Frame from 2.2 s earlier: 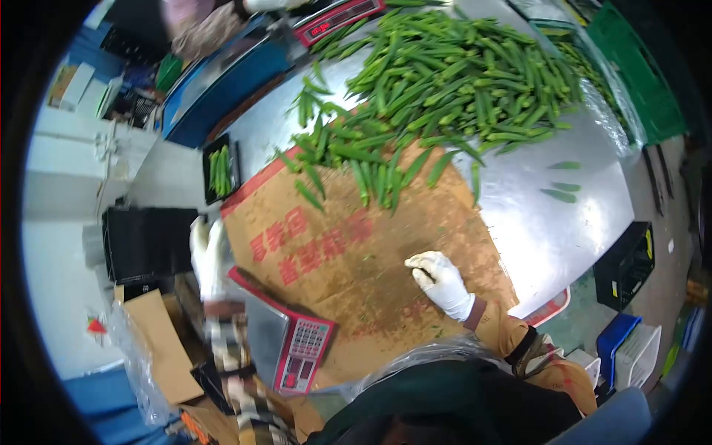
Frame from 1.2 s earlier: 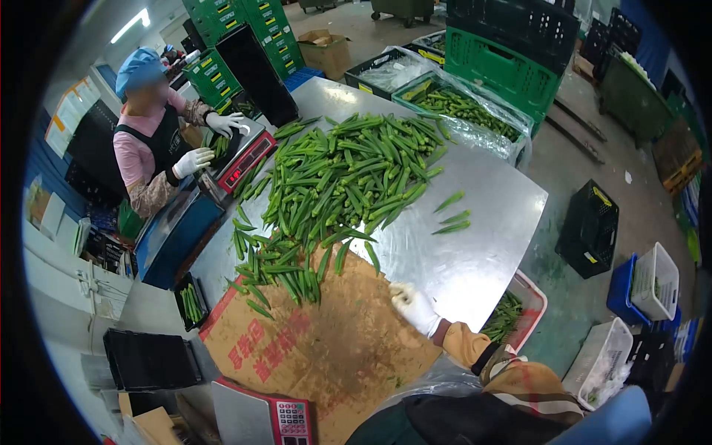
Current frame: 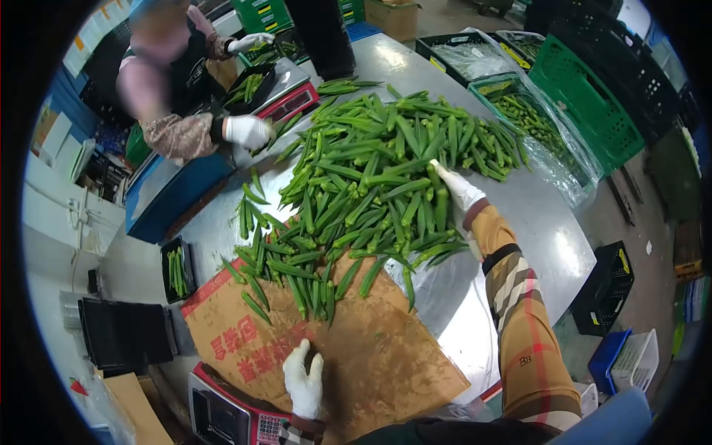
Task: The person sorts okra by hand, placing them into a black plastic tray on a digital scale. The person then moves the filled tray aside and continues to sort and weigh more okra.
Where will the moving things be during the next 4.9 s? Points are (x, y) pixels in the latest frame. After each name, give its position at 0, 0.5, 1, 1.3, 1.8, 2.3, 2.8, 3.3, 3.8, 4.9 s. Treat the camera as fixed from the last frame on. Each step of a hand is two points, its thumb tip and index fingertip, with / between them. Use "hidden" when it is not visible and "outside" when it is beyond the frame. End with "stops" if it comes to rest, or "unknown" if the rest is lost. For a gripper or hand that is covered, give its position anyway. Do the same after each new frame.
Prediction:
heap of okra: (400, 195) (288, 270) (311, 405) (325, 415) (336, 417) (351, 424) (338, 420) (345, 419) (345, 419) hidden
bunch of okra: hidden hidden hidden hidden hidden hidden hidden (361, 437) (363, 410) (319, 419)
bunch of okra: hidden hidden hidden hidden hidden hidden hidden (383, 419) (386, 414) (451, 366)
left hand: (317, 359)/(303, 343) (267, 293)/(265, 281) (323, 415)/(294, 399) (344, 436)/(326, 422) (329, 404)/(308, 387) (349, 440)/(329, 427) (334, 422)/(316, 403) (360, 433)/(360, 428) (362, 413)/(361, 403) (329, 421)/(321, 406)
right hand: (430, 163)/(427, 171) (308, 285)/(303, 260) (349, 390)/(317, 388) (404, 384)/(375, 387) (338, 390)/(316, 368) (415, 389)/(395, 369) (367, 401)/(351, 385) (393, 424)/(381, 411) (397, 412)/(385, 407) (437, 375)/(442, 370)

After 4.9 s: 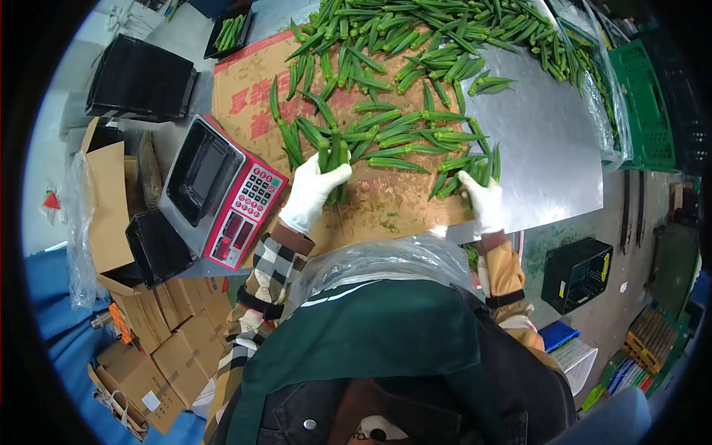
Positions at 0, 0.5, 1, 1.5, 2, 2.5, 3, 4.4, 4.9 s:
bunch of okra: (333, 165) (283, 179) (309, 157) (322, 122) (355, 135) (373, 130) (362, 150) (162, 177) (202, 171)
bunch of okra: (478, 175) (533, 199) (501, 152) (435, 158) (413, 161) (415, 177) (420, 177) hidden hidden
left hand: (345, 167)/(341, 152) (299, 183)/(294, 171) (325, 162)/(313, 152) (333, 129)/(319, 116) (371, 137)/(372, 134) (363, 137)/(361, 127) (375, 150)/(370, 137) (148, 171)/(164, 147) (130, 194)/(138, 186)
right hand: (463, 177)/(467, 178) (516, 204)/(519, 204) (489, 159)/(495, 144) (434, 166)/(433, 149) (410, 173)/(415, 158) (406, 177)/(404, 170) (411, 181)/(407, 166) (404, 163)/(382, 164) (408, 169)/(392, 171)

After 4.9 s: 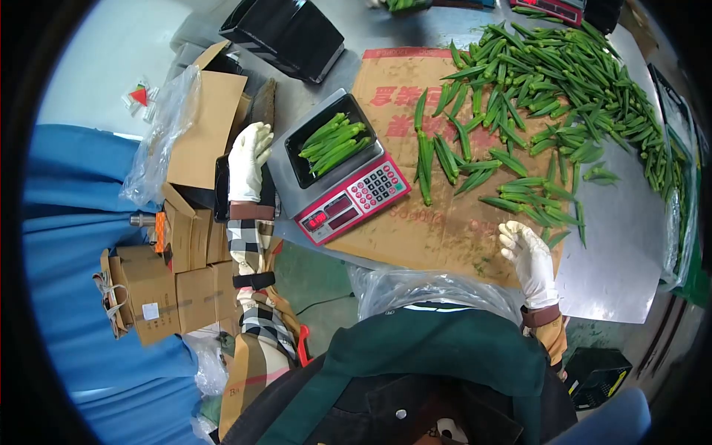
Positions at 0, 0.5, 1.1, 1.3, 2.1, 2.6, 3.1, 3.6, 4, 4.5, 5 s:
black plastic tray: (330, 139) (330, 139) (401, 58) (393, 54) (400, 31) stops
black plastic tray: hidden hidden (247, 181) (247, 181) (251, 186) (261, 161) (301, 159) stops
bunch of okra: (333, 144) (333, 144) (400, 62) (394, 59) (401, 33) stops
bunch of okra: hidden hidden hidden hidden hidden hidden (467, 165) (482, 167) (478, 182) (464, 179) (506, 167)
bunch of okra: hidden hidden hidden hidden (580, 215) (558, 244) (547, 230) (542, 239) (533, 210) (526, 198) (561, 206)
left hand: (252, 129)/(261, 126) (266, 154)/(275, 156) (377, 80)/(380, 84) (379, 73)/(381, 76) (236, 182)/(241, 189) (261, 175)/(258, 172) (466, 164)/(465, 152) (486, 170)/(480, 160) (477, 186)/(473, 171) (481, 192)/(481, 187) (502, 173)/(502, 160)
right hand: (525, 229)/(510, 224) (517, 228)/(503, 224) (531, 225)/(517, 219) (555, 240)/(544, 234) (576, 226)/(582, 217) (556, 254)/(563, 247) (534, 234)/(550, 235) (537, 243)/(548, 239) (529, 214)/(538, 204) (526, 209)/(532, 196) (567, 217)/(568, 204)

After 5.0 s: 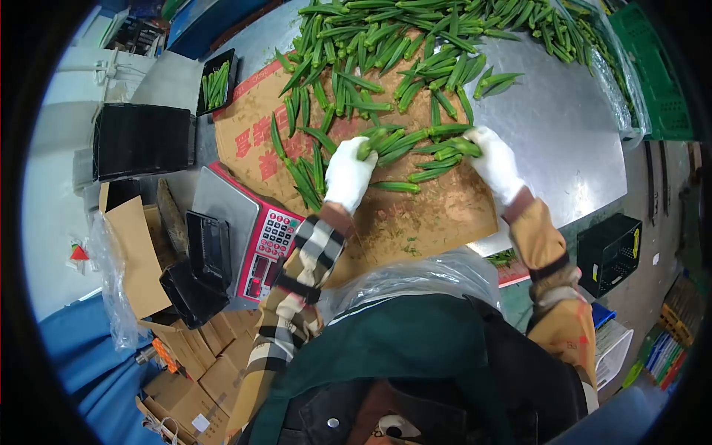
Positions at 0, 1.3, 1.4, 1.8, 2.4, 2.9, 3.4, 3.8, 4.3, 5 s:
bunch of okra: (376, 145) (409, 192) (391, 179) (369, 199) (391, 187) (305, 210) (200, 251) (185, 263) stops
bunch of okra: (456, 148) (452, 162) (450, 159) (443, 156) hidden hidden hidden hidden hidden hidden
okra pod: hidden (430, 177) (430, 177) (430, 177) (430, 177) (405, 177) (426, 172) (426, 173) (429, 169) (192, 259)
left hand: (374, 154)/(367, 142) (396, 194)/(398, 178) (396, 194)/(395, 177) (379, 201)/(386, 175) (381, 191)/(394, 175) (273, 221)/(317, 173) (189, 249)/(174, 239) (292, 236)/(292, 232) (335, 225)/(335, 222) (192, 255)/(193, 249)
right hand: (470, 155)/(463, 142) (459, 174)/(465, 148) (454, 173)/(461, 145) (440, 172)/(452, 151) (393, 204)/(410, 159) (418, 185)/(408, 166) (448, 177)/(448, 162) (442, 184)/(439, 167) (442, 184)/(441, 174) (394, 209)/(385, 194)

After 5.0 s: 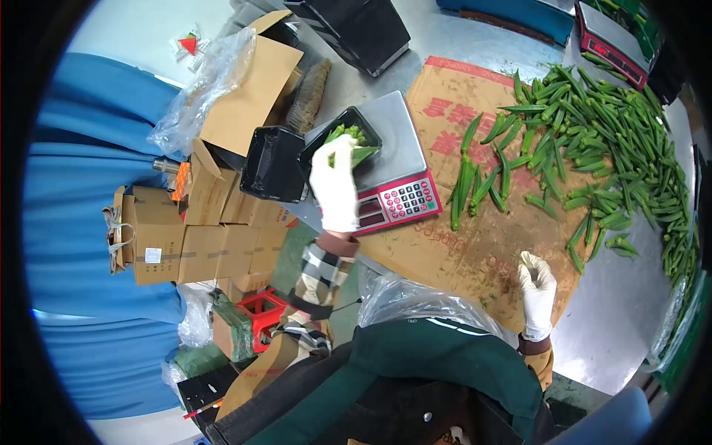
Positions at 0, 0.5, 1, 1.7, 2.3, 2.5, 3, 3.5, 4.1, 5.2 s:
black plastic tray: (344, 145) (340, 149) (465, 68) (481, 51) (481, 51) (481, 51) (481, 51) (481, 51) (481, 51) hidden
black plastic tray: hidden (275, 163) (275, 163) (283, 163) (274, 132) (363, 150) (374, 157) stops
bunch of okra: (347, 142) (342, 151) (466, 67) (479, 52) (479, 52) (479, 52) (479, 52) (479, 52) (479, 52) hidden
bunch of okra: hidden (470, 190) (470, 190) (470, 190) (470, 190) (470, 190) (474, 177) (483, 181) (469, 173) (340, 132)
left hand: (352, 149)/(353, 144) (320, 178)/(318, 176) (441, 98)/(443, 97) (285, 130)/(274, 129) (286, 161)/(283, 154) (363, 187)/(361, 171) (500, 192)/(460, 159) (494, 197)/(470, 152) (485, 185)/(464, 149) (361, 147)/(339, 108)
right hand: (519, 270)/(522, 254) (507, 275)/(509, 265) (508, 273)/(509, 270) (512, 269)/(513, 269) stops

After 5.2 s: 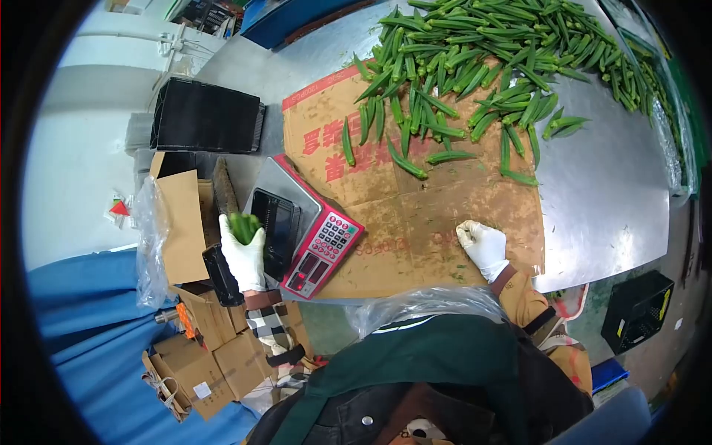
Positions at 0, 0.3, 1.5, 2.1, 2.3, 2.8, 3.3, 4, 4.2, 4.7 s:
bunch of okra: (244, 227) (263, 237) stops
okra pod: hidden (364, 120) (373, 117) (462, 199) (474, 208) (480, 211) (560, 246) hidden hidden hidden
okra pod: (407, 162) (407, 162) hidden (445, 236) (458, 252) (464, 250) (445, 221) hidden hidden hidden
heap of okra: hidden hidden hidden hidden hidden (474, 128) (474, 128) (467, 114) (455, 119) (443, 182)
left hand: (259, 230)/(226, 214) (366, 158)/(357, 150) (386, 127)/(381, 134) (447, 217)/(444, 205) (453, 228)/(454, 218) (467, 235)/(464, 227) (459, 211)/(452, 209) (401, 75)/(391, 54) (416, 96)/(415, 66) (421, 236)/(431, 207)
right hand: (461, 229)/(462, 229) (460, 229)/(463, 229) (460, 228)/(462, 228) (463, 215)/(461, 197) (458, 219)/(457, 204) (466, 214)/(461, 208) (555, 254)/(553, 241) (523, 89)/(547, 76) (468, 101)/(480, 69) (458, 236)/(449, 203)

